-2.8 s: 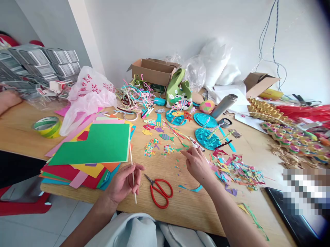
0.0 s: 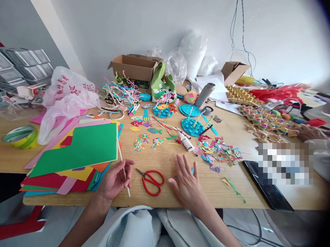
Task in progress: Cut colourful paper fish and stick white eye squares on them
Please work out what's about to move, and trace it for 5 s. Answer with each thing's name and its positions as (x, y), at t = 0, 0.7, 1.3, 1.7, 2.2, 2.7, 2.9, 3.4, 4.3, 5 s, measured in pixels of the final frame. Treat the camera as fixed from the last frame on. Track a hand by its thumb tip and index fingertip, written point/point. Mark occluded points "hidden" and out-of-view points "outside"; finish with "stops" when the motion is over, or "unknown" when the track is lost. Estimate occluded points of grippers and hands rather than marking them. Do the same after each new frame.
blue paper strip scrap: (193, 169) (204, 165) (204, 165) (204, 165) (204, 168) (204, 163) stops
right hand: (169, 179)/(174, 159) (165, 189)/(167, 166) (177, 188)/(181, 167) (150, 175)/(153, 155) (178, 174)/(184, 159) (188, 181)/(191, 165) (181, 173)/(185, 158) (173, 150)/(167, 142) (201, 177)/(200, 178) (191, 163)/(190, 158)

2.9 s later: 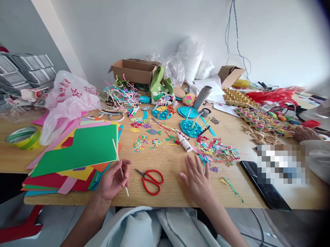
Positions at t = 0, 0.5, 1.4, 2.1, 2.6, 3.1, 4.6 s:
thin wooden stick: (121, 167) (119, 168) (120, 167) (119, 166) (118, 166) (117, 166) (135, 154)
left hand: (124, 163)/(131, 163) (122, 162)/(130, 163) (122, 161)/(130, 161) (121, 160)/(128, 160) (121, 161)/(129, 161) (119, 161)/(127, 161) (138, 149)/(146, 152)
right hand: (180, 172)/(184, 158) (172, 150)/(166, 143) (200, 177)/(199, 178) (189, 163)/(188, 158) (185, 145)/(186, 140) (163, 169)/(160, 163) (180, 174)/(180, 169)

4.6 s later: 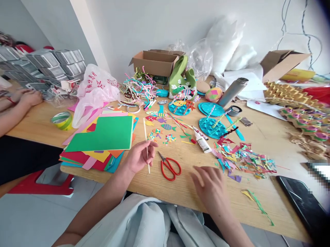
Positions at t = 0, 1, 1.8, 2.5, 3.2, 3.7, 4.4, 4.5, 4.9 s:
thin wooden stick: (147, 146) (128, 134) (169, 147) (167, 146) (198, 123) (196, 111) (194, 114) stops
red-handled scissors: (169, 165) (138, 138) (175, 158) (199, 161) stops
left hand: (151, 142)/(158, 146) (141, 133)/(139, 137) (180, 150)/(174, 155) (166, 137)/(176, 140) (166, 136)/(164, 143) (164, 136)/(162, 146) (163, 136)/(158, 150) (166, 137)/(162, 150) (195, 126)/(198, 121)
right hand: (193, 174)/(194, 169) (151, 190)/(152, 166) (176, 163)/(177, 168) (181, 155)/(179, 155) (201, 129)/(200, 134) (193, 117)/(194, 119) (249, 123)/(249, 126) (240, 120)/(239, 123) (234, 118)/(231, 120)

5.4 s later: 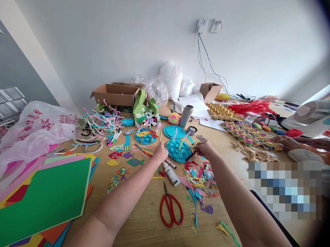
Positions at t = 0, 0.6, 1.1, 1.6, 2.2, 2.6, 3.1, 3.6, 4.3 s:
blue woven paper plate with seaweed sticks: (179, 150) (160, 172) (181, 149) (174, 152) stops
red marker pen: (170, 164) (170, 164) (170, 164) (170, 164) (170, 164) (170, 164) (170, 164) (168, 162) (164, 158)
red marker cap: (162, 174) (162, 174) (162, 174) (162, 174) (162, 174) (162, 174) (162, 174) (150, 157) (119, 182)
right hand: (191, 142)/(191, 143) (186, 164)/(182, 161) (195, 144)/(193, 144) (193, 146)/(193, 147) (181, 170)/(186, 160) (172, 176)/(174, 170) (162, 175)/(162, 177) (147, 159)/(147, 159) (162, 154)/(163, 155)

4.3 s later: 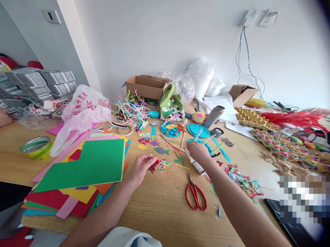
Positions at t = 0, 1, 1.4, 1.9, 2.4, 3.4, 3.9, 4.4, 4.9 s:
red marker pen: (189, 152) (174, 153) (174, 160) (171, 166) (166, 165) (149, 135) (144, 126) stops
red marker cap: (157, 162) (153, 155) (160, 161) (161, 166) (159, 162) (146, 137) (141, 129) stops
left hand: (159, 158)/(158, 162) (155, 157)/(157, 153) (161, 164)/(160, 162) (160, 162)/(161, 169) (161, 163)/(162, 170) (116, 140)/(118, 138) (123, 141)/(123, 138) (140, 160)/(148, 158) (140, 160)/(148, 159)
right hand: (189, 148)/(189, 149) (171, 153)/(168, 152) (170, 160)/(169, 162) (166, 166)/(165, 168) (162, 166)/(168, 172) unknown

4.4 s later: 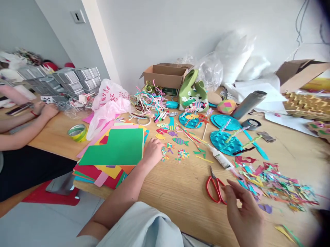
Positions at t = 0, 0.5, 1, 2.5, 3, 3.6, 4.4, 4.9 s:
left hand: (158, 149)/(166, 148) (159, 148)/(166, 149) (160, 149)/(166, 152) (165, 152)/(169, 149) (165, 152)/(168, 151) (160, 148)/(164, 144) (164, 153)/(172, 149) (164, 153)/(172, 148)
right hand: (226, 188)/(226, 182) (181, 160)/(172, 155) (175, 157)/(169, 154) (174, 148)/(170, 147) (173, 148)/(169, 147) (186, 144)/(180, 143) (215, 183)/(211, 178) (221, 179)/(217, 175)

